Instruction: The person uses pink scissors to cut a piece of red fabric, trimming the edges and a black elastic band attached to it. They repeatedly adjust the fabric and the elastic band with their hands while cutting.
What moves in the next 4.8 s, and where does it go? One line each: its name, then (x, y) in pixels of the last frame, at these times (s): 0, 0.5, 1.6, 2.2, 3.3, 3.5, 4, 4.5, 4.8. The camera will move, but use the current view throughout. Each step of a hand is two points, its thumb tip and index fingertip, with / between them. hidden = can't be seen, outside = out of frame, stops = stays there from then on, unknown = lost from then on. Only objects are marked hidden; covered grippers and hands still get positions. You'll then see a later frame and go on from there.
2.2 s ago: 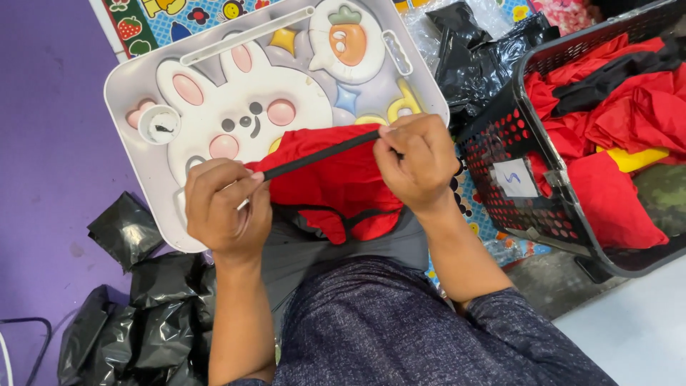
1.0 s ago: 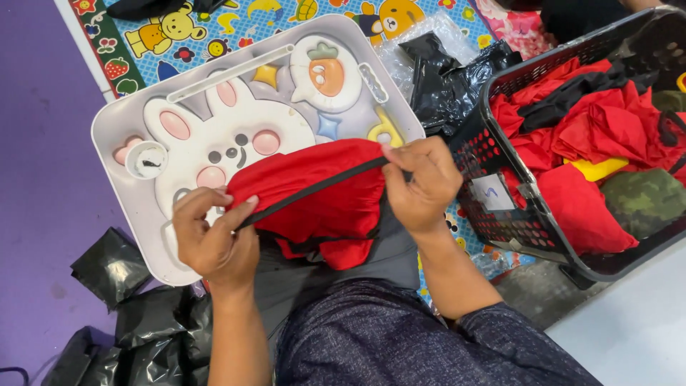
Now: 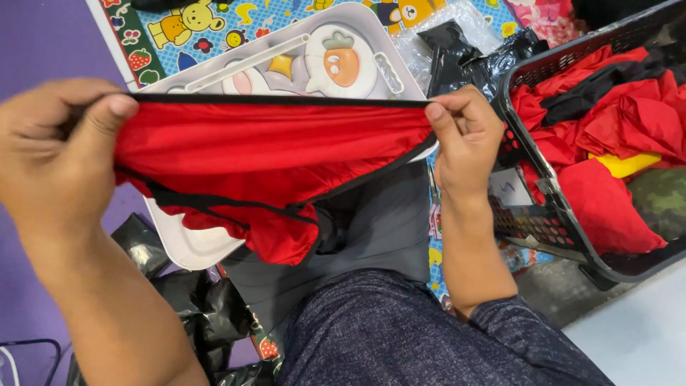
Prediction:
red fabric cover with black elastic trim: (273, 155) (268, 154) (286, 137) (273, 147) (254, 161) (254, 160) (256, 167) (254, 159) (257, 158)
left hand: (124, 98)/(117, 93) (249, 113)/(244, 106) (171, 155)/(173, 152) (260, 146)/(255, 154) (289, 182)/(287, 186) (289, 185)/(282, 185) (301, 193)/(296, 185) (291, 182)/(290, 179) (290, 178)/(288, 176)
right hand: (429, 108)/(435, 108) (320, 144)/(336, 105) (443, 100)/(446, 95) (371, 144)/(391, 118) (293, 194)/(287, 178) (292, 202)/(286, 189) (315, 161)/(310, 167) (308, 171)/(308, 160) (306, 181)/(301, 172)

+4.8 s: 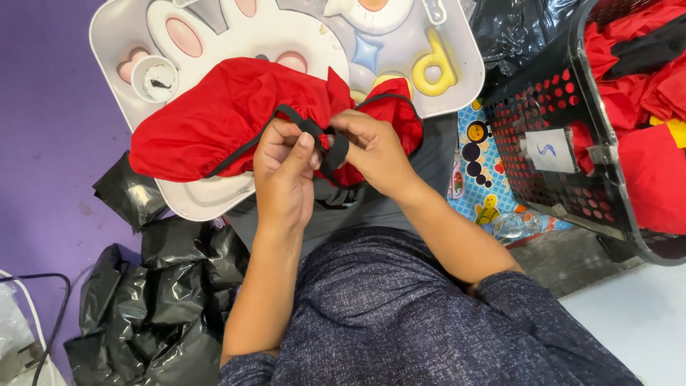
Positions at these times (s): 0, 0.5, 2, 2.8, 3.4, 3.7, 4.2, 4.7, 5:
red fabric cover with black elastic trim: (270, 105) (251, 109) (230, 113) (227, 113) (225, 116) (222, 117) stops
pink-handled scissors: hidden hidden (373, 143) (361, 134) (360, 141) (360, 139) (357, 136) (354, 146) (350, 141)
left hand: (309, 132)/(306, 130) (287, 115)/(284, 111) (288, 131)/(290, 127) (296, 142)/(298, 140) (296, 143)/(300, 140) (291, 142)/(298, 135) (287, 143)/(291, 135) (297, 147)/(292, 135) (296, 148)/(293, 135)
right hand: (326, 137)/(320, 126) (457, 172)/(470, 166) (383, 191)/(395, 154) (394, 166)/(390, 150) (391, 188)/(388, 156) (387, 182)/(386, 152) (385, 174)/(384, 151) (377, 194)/(381, 158) (381, 182)/(378, 152)

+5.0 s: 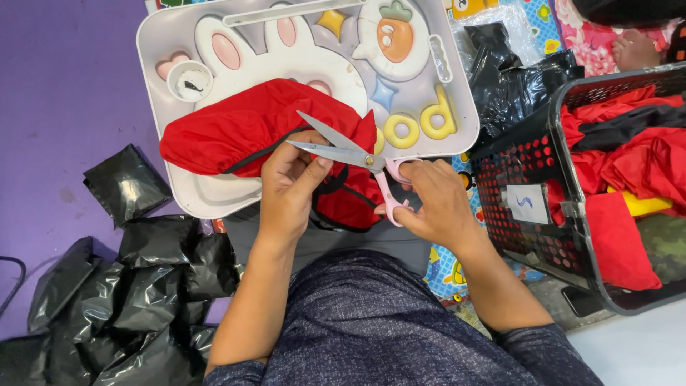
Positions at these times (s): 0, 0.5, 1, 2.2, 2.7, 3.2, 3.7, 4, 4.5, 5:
red fabric cover with black elastic trim: (271, 122) (272, 120) (270, 121) (258, 118) (256, 118) (256, 117) (257, 119) (255, 118) (248, 113) (245, 110)
pink-handled scissors: (371, 161) (378, 161) (372, 160) (373, 152) (376, 148) (397, 137) (372, 149) (374, 141) (393, 145) (393, 143)
left hand: (334, 157)/(331, 146) (335, 157)/(332, 148) (330, 156)/(329, 145) (306, 137)/(305, 123) (310, 140)/(310, 129) (310, 139)/(309, 129) (311, 144)/(312, 129) (312, 143)/(311, 130) (291, 123)/(292, 113) (290, 120)/(283, 112)
right hand: (393, 201)/(395, 174) (397, 208)/(403, 172) (389, 200)/(400, 171) (403, 198)/(398, 166) (411, 190)/(404, 160) (420, 186)/(415, 162) (402, 193)/(401, 163) (407, 181)/(401, 157) (402, 197)/(410, 172) (409, 195)/(408, 170)

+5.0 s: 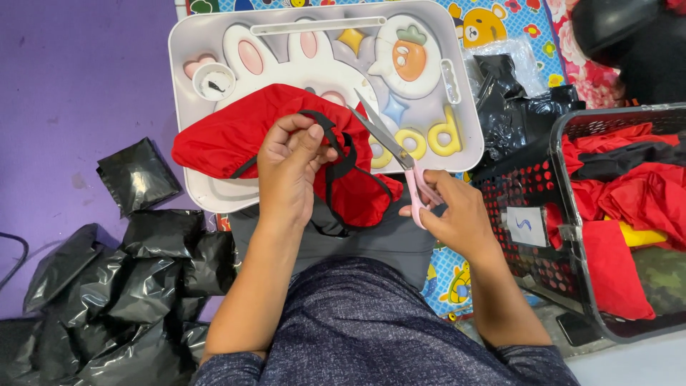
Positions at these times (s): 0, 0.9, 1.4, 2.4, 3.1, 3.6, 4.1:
red fabric cover with black elastic trim: (273, 115) (273, 109) (269, 112) (262, 111) (256, 125) (261, 129) (263, 130)
pink-handled scissors: (405, 159) (405, 165) (389, 179) (396, 181) (387, 179) (390, 178) (385, 169)
left hand: (314, 128)/(308, 120) (315, 129)/(299, 122) (321, 131)/(294, 120) (330, 137)/(290, 117) (330, 142)/(299, 123) (316, 132)/(313, 122) (317, 137)/(318, 133)
right hand: (417, 208)/(418, 185) (399, 216)/(414, 198) (391, 223)/(405, 202) (407, 223)/(413, 198) (404, 222)/(409, 199) (408, 218)/(414, 197) (403, 206)/(415, 183)

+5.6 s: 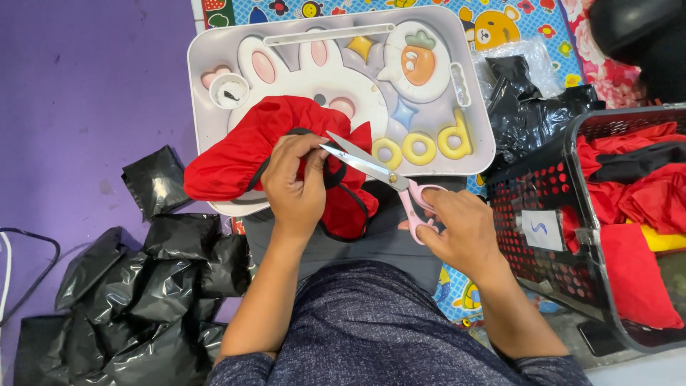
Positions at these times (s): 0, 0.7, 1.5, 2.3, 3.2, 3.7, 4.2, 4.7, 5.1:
red fabric cover with black elastic trim: (273, 129) (273, 126) (274, 130) (269, 125) (281, 137) (287, 137) (279, 165) (289, 168) (333, 182)
pink-handled scissors: (393, 179) (407, 185) (408, 190) (434, 141) (433, 94) (401, 107) (424, 106) (400, 108) (409, 156)
left hand: (325, 141)/(329, 141) (318, 141)/(322, 141) (315, 147)/(330, 148) (304, 131)/(293, 129) (334, 155)/(322, 126) (342, 165)/(343, 160) (340, 164)/(352, 172) (353, 145)/(366, 154) (321, 133)/(330, 138)
right hand: (417, 219)/(420, 196) (427, 228)/(428, 205) (438, 231)/(435, 208) (403, 196)/(420, 182) (391, 142)/(411, 133) (368, 167)/(383, 151) (392, 172)/(407, 151) (368, 169)/(382, 150) (390, 211)/(415, 188)

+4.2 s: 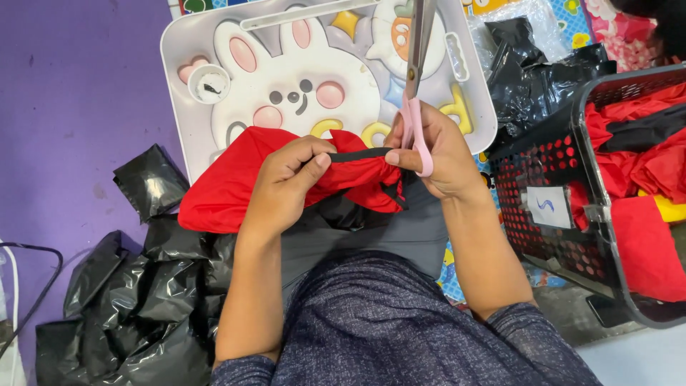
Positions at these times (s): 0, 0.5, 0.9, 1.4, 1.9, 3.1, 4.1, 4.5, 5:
red fabric cover with black elastic trim: (263, 161) (272, 163) (318, 175) (335, 183) (343, 196) (340, 189) (270, 166) (332, 189) (338, 200)
pink-handled scissors: (413, 84) (387, 88) (402, 139) (394, 171) (383, 175) (411, 167) (415, 175) (438, 164) (396, 195)
left hand: (327, 155)/(340, 162) (334, 135)/(350, 143) (299, 125)/(312, 129) (294, 125)/(311, 128) (306, 134)/(323, 141) (320, 137)/(335, 135) (335, 146)/(348, 147) (323, 148)/(338, 152) (326, 152)/(341, 152)
right hand: (384, 158)/(398, 134) (358, 157)/(373, 135) (386, 199)/(410, 172) (391, 212)/(411, 193) (406, 211)/(403, 194) (412, 211)/(424, 200) (438, 205)/(440, 192) (432, 212)/(445, 198) (400, 235)/(415, 225)

